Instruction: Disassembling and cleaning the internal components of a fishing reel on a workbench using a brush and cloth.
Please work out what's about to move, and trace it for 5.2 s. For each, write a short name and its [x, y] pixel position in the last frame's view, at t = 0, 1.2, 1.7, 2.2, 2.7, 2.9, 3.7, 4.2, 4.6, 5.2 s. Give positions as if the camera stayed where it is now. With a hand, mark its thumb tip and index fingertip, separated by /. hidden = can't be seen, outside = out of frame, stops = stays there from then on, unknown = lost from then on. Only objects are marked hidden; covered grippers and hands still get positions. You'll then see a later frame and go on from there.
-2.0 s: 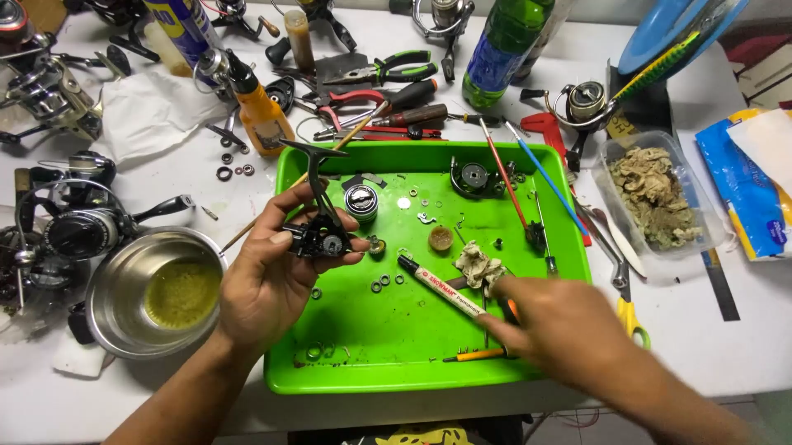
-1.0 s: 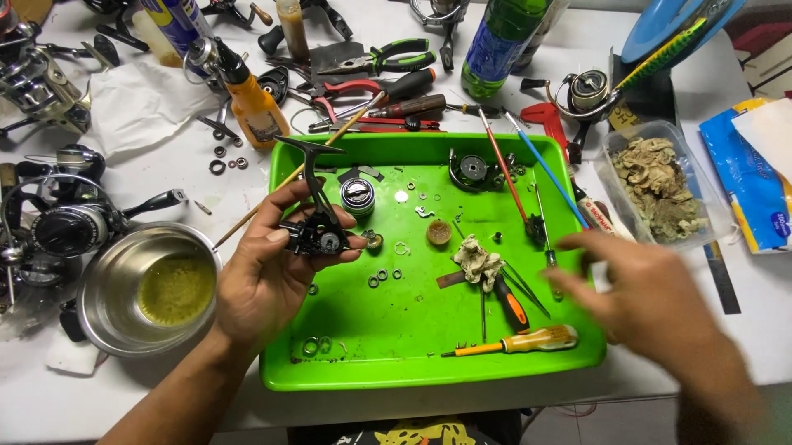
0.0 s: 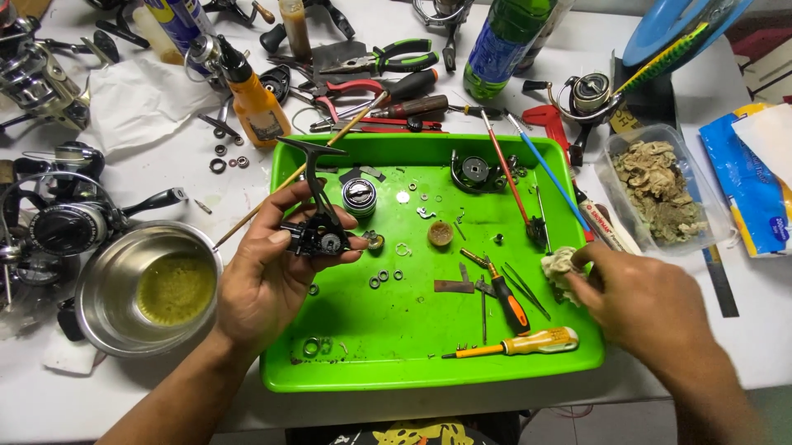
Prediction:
black fishing reel body: [323, 229] [321, 225] [309, 216] [378, 202] [382, 232] [395, 246] [326, 172] [313, 168] [324, 182] [387, 273]
crumpled dirty cloth: [561, 272] [514, 270] stops
small metal ball bearing: [397, 274] [397, 274] [397, 274] [397, 274] [397, 274] [397, 274] [397, 274] [424, 262] [444, 252] [481, 235]
left hand: [285, 237]/[312, 194] [284, 233]/[310, 188] [273, 222]/[299, 178] [346, 202]/[380, 156] [356, 220]/[397, 192] [375, 237]/[415, 209] [287, 163]/[329, 145] [277, 163]/[313, 143] [295, 178]/[326, 162] [378, 257]/[389, 260]
right hand: [568, 284]/[586, 270] [589, 286]/[576, 299] [564, 284]/[554, 297] [546, 204]/[545, 219] [461, 197]/[466, 161] [456, 195]/[442, 166] [439, 198]/[440, 208] [390, 274]/[392, 250] [395, 280]/[397, 256] [497, 250]/[494, 232]

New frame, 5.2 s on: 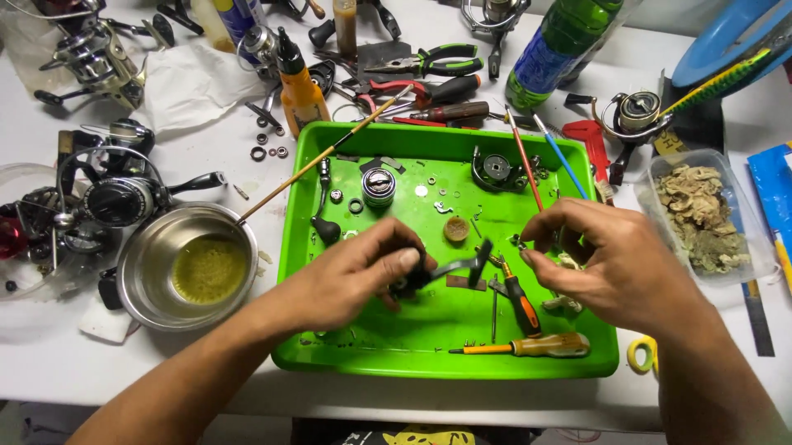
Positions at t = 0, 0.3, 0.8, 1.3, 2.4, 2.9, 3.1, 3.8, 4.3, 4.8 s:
black fishing reel body: [421, 276] [418, 301] [419, 316] stops
small metal ball bearing: [521, 246] [502, 249] [506, 243] [472, 259] [447, 259] [431, 243] [430, 243] [434, 252] [446, 256] [443, 255]
red-handled paintbrush: [526, 164] [526, 164] [526, 164] [526, 164] [526, 164] [526, 164] [526, 164] [526, 164] [525, 160] [634, 197]
left hand: [412, 258]/[420, 262] [419, 275]/[417, 279] [416, 284]/[415, 276] [468, 268]/[463, 258] [446, 269]/[440, 258] [427, 252]/[424, 243] [427, 253]/[422, 241] [427, 258]/[424, 253] [438, 262]/[438, 254] [434, 262]/[434, 254]
right hand: [531, 263]/[528, 244] [508, 267]/[507, 249] [515, 243]/[501, 234] [467, 269]/[479, 250] [448, 283]/[457, 254] [471, 311]/[477, 246] [481, 301]/[493, 248] [516, 234]/[532, 213] [521, 188]/[540, 174] [616, 217]/[599, 187]

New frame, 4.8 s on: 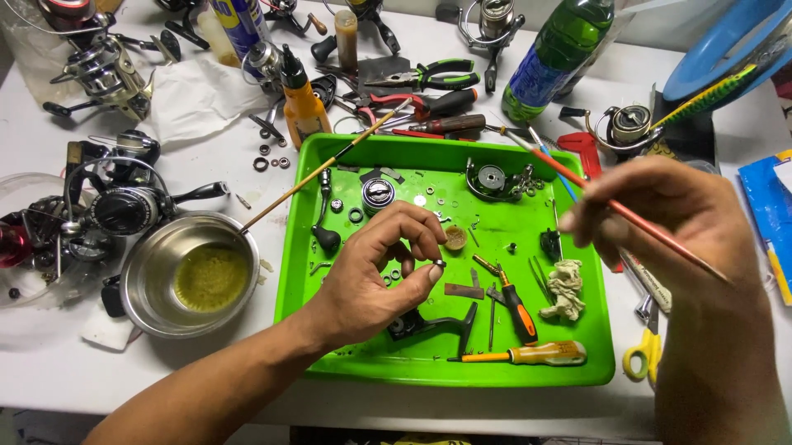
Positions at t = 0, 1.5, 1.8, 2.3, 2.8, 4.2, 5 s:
small metal ball bearing: [441, 263] [433, 261] [433, 261] [433, 261] [433, 262] [435, 263] [428, 249]
red-handled paintbrush: [619, 209] [569, 267] hidden [562, 267] [564, 271] [587, 277] [501, 168]
left hand: [433, 271]/[432, 262] [428, 265]/[425, 259] [428, 265]/[425, 260] [429, 266]/[426, 261] [429, 265]/[425, 262] [430, 266]/[426, 263] [426, 257]/[419, 250]
right hand: [607, 228]/[590, 199] [622, 269]/[580, 262] [618, 275]/[575, 264] [625, 278]/[583, 266] [612, 288]/[575, 274] [650, 311]/[588, 287] [527, 208]/[490, 172]

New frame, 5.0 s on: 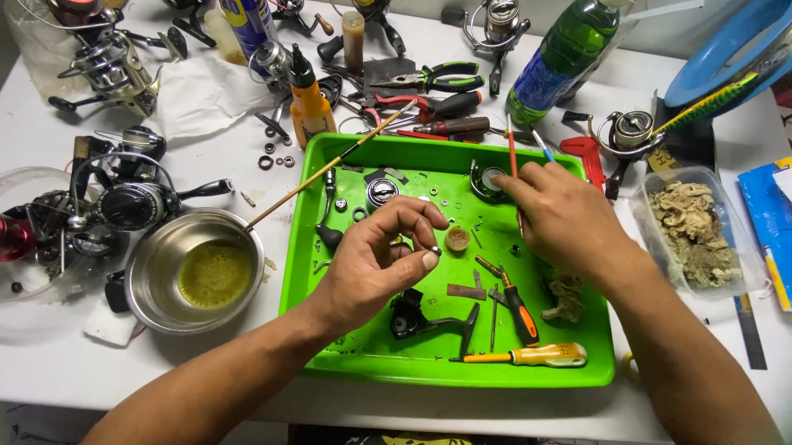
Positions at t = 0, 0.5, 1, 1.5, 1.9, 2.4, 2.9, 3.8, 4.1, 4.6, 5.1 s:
small metal ball bearing: [436, 250] [437, 252] [444, 256] [445, 252] [449, 251] [452, 252] [452, 251] [451, 252] [450, 249] [446, 241] [447, 240]
red-handled paintbrush: [514, 171] [484, 179] stops
metal tweezers: [543, 276] [543, 276] [543, 276] [543, 276] [543, 276] [543, 276] [543, 276] [548, 264] [508, 239] [511, 255] [501, 271]
left hand: [434, 257]/[426, 251] [433, 258]/[428, 252] [441, 263]/[438, 255] [442, 259]/[439, 255] [446, 258]/[444, 254] [449, 261]/[446, 254] [448, 259]/[447, 252] [448, 261]/[443, 255] [447, 259]/[439, 254] [444, 252]/[438, 242] [442, 252]/[435, 245]
right hand: [530, 211]/[494, 174] [522, 218]/[492, 187] [470, 263]/[469, 248] [489, 197]/[486, 176] [459, 260]/[458, 246] [496, 286]/[500, 277] [532, 285]/[565, 282] [545, 264]/[543, 252] [493, 242]/[469, 228] [484, 265]/[494, 239] [465, 273]/[480, 256]

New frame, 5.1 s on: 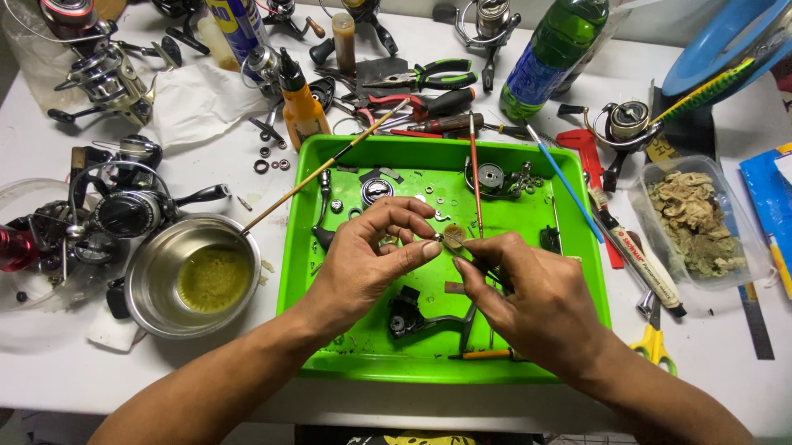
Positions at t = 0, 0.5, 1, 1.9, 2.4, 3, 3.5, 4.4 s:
black fishing reel body: [412, 319] [412, 319] [412, 319] [416, 329] [430, 279] [433, 274] [434, 278] [468, 261]
small metal ball bearing: [439, 237] [440, 241] [470, 225] [463, 285] [459, 283] [435, 272] hidden hidden
metal tweezers: [478, 265] [478, 267] [506, 252] [493, 299] [493, 296] [456, 281] [475, 265] [503, 241]
left hand: [435, 249]/[428, 243] [437, 253]/[429, 244] [423, 229]/[425, 238] [401, 316]/[421, 313] [419, 308]/[428, 268] [428, 303]/[428, 262] [425, 303]/[431, 264] [449, 280]/[465, 255]
right hand: [459, 269]/[472, 252] [457, 271]/[472, 260] [489, 254]/[501, 243] [486, 310]/[495, 301] [486, 309]/[493, 298] [461, 290]/[482, 303] [465, 286]/[489, 305] [470, 267]/[513, 277]

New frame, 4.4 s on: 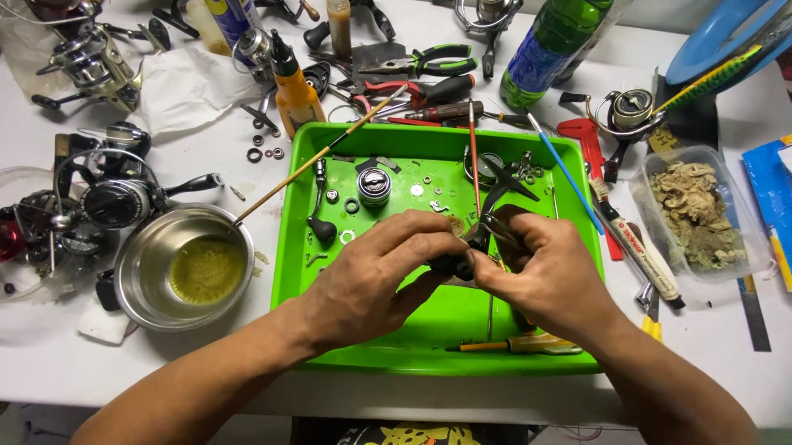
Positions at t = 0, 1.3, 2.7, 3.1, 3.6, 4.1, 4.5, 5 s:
black fishing reel body: [465, 251] [453, 251] [450, 246] [450, 249] [446, 236] [446, 245] [446, 249] [443, 251]
metal tweezers: [501, 231] [491, 237] [488, 245] [488, 245] [488, 227] [488, 244] stops
left hand: [446, 270]/[462, 245] [435, 274]/[453, 236] [424, 276]/[452, 233] [426, 278]/[452, 235] [428, 261]/[436, 213] [428, 268]/[441, 215] [429, 269]/[448, 219] [428, 269]/[447, 222]
right hand: [467, 258]/[511, 268] [461, 258]/[461, 248] [459, 256]/[461, 240] [455, 253]/[458, 245] [456, 262]/[466, 244] [457, 260]/[488, 270] [453, 258]/[470, 269] [452, 259]/[450, 249]

